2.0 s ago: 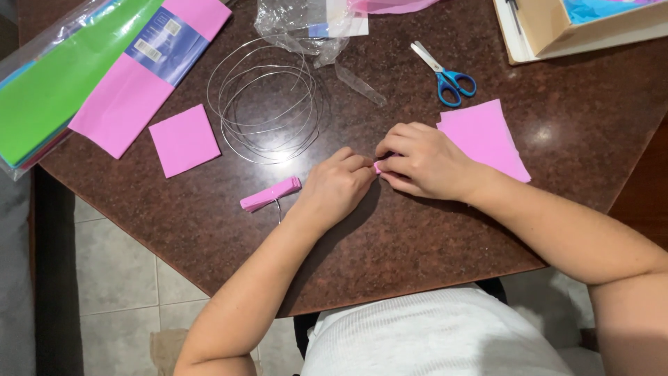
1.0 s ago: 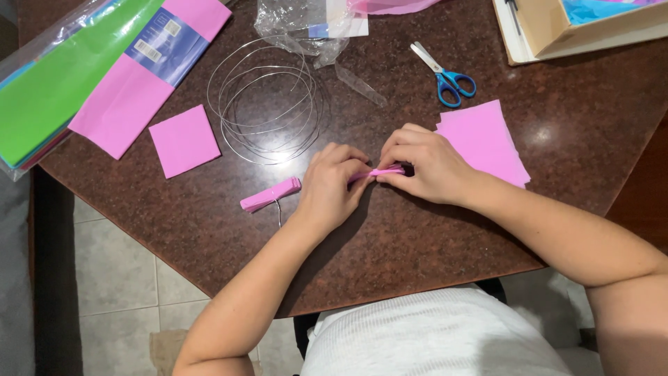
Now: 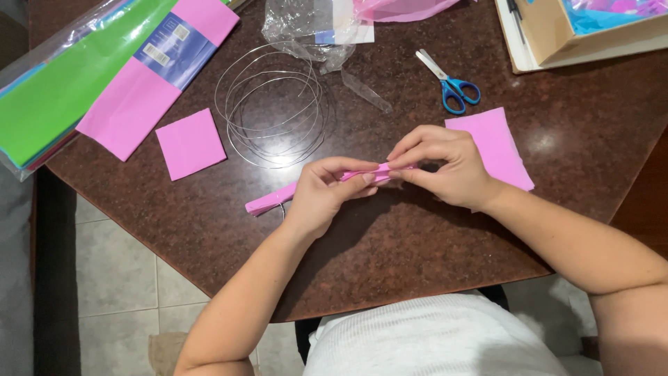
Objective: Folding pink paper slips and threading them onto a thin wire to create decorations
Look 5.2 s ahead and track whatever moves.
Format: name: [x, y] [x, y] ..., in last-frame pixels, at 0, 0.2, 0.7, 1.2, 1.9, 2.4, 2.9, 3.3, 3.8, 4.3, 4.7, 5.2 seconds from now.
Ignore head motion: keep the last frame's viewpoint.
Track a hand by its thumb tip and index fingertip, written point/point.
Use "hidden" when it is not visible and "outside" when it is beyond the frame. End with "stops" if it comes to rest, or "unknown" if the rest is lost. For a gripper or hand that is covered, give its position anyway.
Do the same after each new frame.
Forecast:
pink accordion-folded paper strip: [379, 173] [381, 172] [386, 173] [385, 181] [381, 177] [382, 205] [387, 211] stops
blue-handled scissors: [447, 81] [447, 81] [447, 81] [447, 81] [447, 81] [447, 81] [450, 81] [453, 83] [398, 135] [342, 143] [381, 96] [403, 94]
coil of thin silver wire: [271, 106] [271, 106] [271, 106] [271, 106] [271, 106] [271, 106] [271, 106] [298, 96] [285, 110] [292, 126] [284, 132] [289, 130]
left hand: [373, 176]/[374, 162] [374, 178]/[378, 164] [372, 186]/[386, 176] [385, 188]/[383, 170] [371, 181]/[370, 170] [355, 169]/[346, 171] [305, 23]/[285, 51] [307, 66]/[327, 49] [301, 127]/[306, 132] [303, 143]/[310, 148] [278, 108]/[289, 102] [261, 97]/[264, 91]
right hand: [388, 172]/[389, 166] [397, 169]/[398, 161] [393, 177]/[402, 161] [388, 182]/[391, 173] [398, 176]/[391, 167] [393, 200]/[394, 183] [446, 101]/[457, 93] [460, 103]/[470, 98] [413, 157]/[412, 169] [352, 159]/[367, 170] [390, 118]/[401, 107] [417, 107]/[423, 93]

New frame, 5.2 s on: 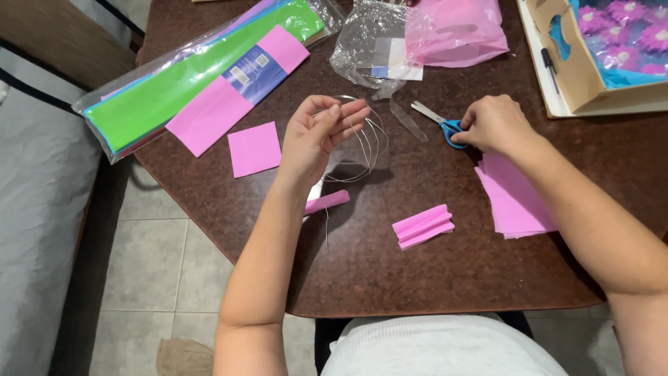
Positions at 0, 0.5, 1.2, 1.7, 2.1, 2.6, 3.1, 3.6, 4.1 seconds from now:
pink accordion-folded paper strip: [423, 227] [423, 227] [417, 223] [420, 219] [424, 222] [423, 221] [432, 215] [419, 183] [417, 189]
short piece of silver wire: hidden [410, 160] [421, 168] [421, 168] [421, 168] [421, 168] [428, 177] [415, 172] [414, 188]
left hand: [335, 107]/[337, 103] [406, 152]/[407, 140] [426, 238]/[421, 209] [420, 219]/[417, 210] [417, 229]/[416, 218] [427, 223]/[426, 216] [435, 215]/[435, 205] [421, 188]/[411, 169] [422, 188]/[413, 177]
right hand: [456, 137]/[462, 125] [419, 171]/[415, 164] [426, 222]/[438, 217] [426, 218]/[432, 207] [428, 224]/[433, 213] [430, 216]/[430, 214] [438, 177]/[446, 176] [425, 191]/[423, 192] [422, 199]/[425, 186]

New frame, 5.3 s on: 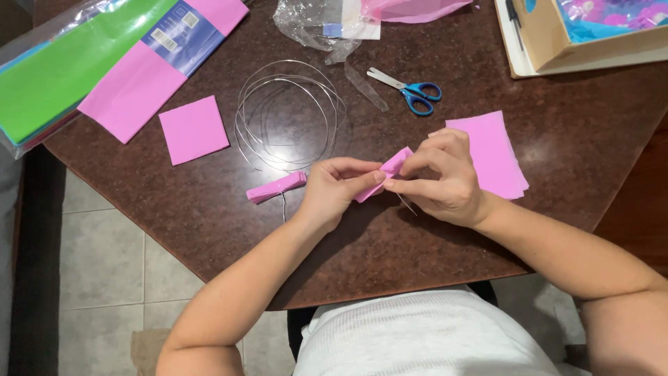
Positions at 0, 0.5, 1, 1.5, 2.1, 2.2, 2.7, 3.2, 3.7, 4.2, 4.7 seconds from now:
pink accordion-folded paper strip: [384, 173] [384, 172] [381, 166] [383, 168] [390, 172] [389, 172] [375, 195] [385, 181] [386, 179] [382, 176] [373, 167]
short piece of silver wire: [401, 196] [401, 194] [396, 189] [401, 193] [406, 198] [405, 198] [401, 211] [411, 196] [414, 193] [403, 191] [396, 176]
left hand: [384, 175]/[379, 163] [380, 171]/[377, 161] [378, 170]/[373, 157] [379, 171]/[375, 159] [387, 175]/[377, 150] [390, 176]/[382, 153] [387, 174]/[382, 176] [389, 195]/[383, 175] [392, 183]/[386, 172] [386, 179]/[382, 170] [374, 163]/[373, 162]
right hand: [391, 183]/[391, 189] [399, 183]/[392, 186] [389, 181]/[386, 179] [389, 181]/[385, 176] [389, 189]/[384, 182] [390, 190]/[385, 182] [385, 206]/[383, 205] [393, 187]/[390, 189] [395, 184]/[391, 187] [398, 186]/[397, 191] [395, 165]/[393, 160]

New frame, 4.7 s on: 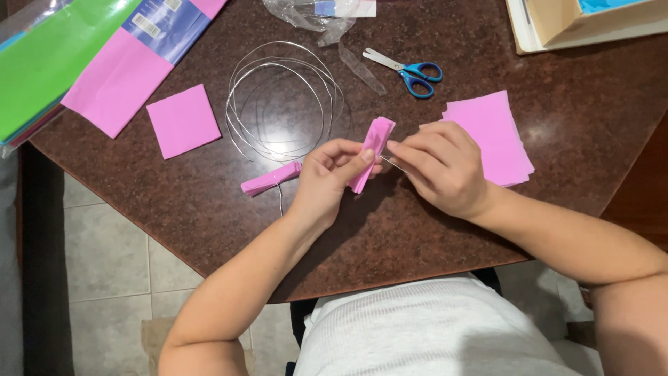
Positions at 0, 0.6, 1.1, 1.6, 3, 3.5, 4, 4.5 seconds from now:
pink accordion-folded paper strip: [372, 155] [374, 159] [384, 164] [375, 156] [375, 155] [374, 156] [383, 162] [376, 156]
left hand: [372, 151]/[371, 149] [378, 155]/[375, 155] [387, 164]/[383, 157] [376, 154]/[373, 149] [377, 155]/[374, 149] [375, 156]/[372, 147] [381, 163]/[378, 154] [376, 157]/[373, 149]
right hand: [394, 153]/[392, 148] [389, 161]/[385, 164] [402, 165]/[400, 167] [384, 165]/[384, 160] [386, 169]/[394, 164] [399, 154]/[391, 157] [399, 168]/[412, 184] [398, 162]/[396, 174]

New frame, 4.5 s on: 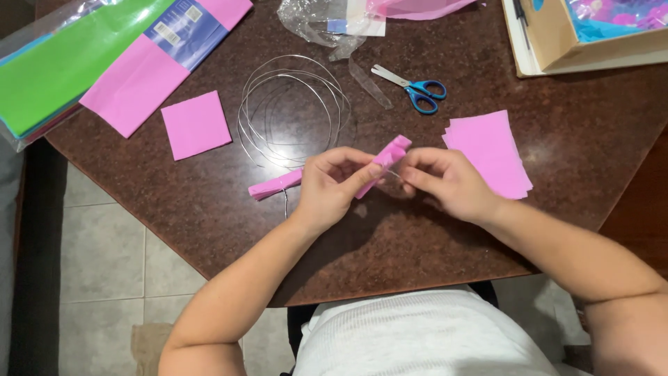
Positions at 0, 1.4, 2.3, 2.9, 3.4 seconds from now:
pink accordion-folded paper strip: [383, 165] [378, 164] [391, 180] [247, 202] hidden
short piece of silver wire: [397, 175] [393, 170] [398, 194] [249, 236] hidden
left hand: [383, 166]/[380, 159] [381, 162]/[376, 156] [390, 186]/[391, 173] [249, 203]/[247, 201] [263, 210]/[274, 193]
right hand: [403, 172]/[400, 184] [399, 169]/[399, 176] [405, 176]/[400, 168] [433, 161]/[419, 145] [529, 118]/[522, 107]

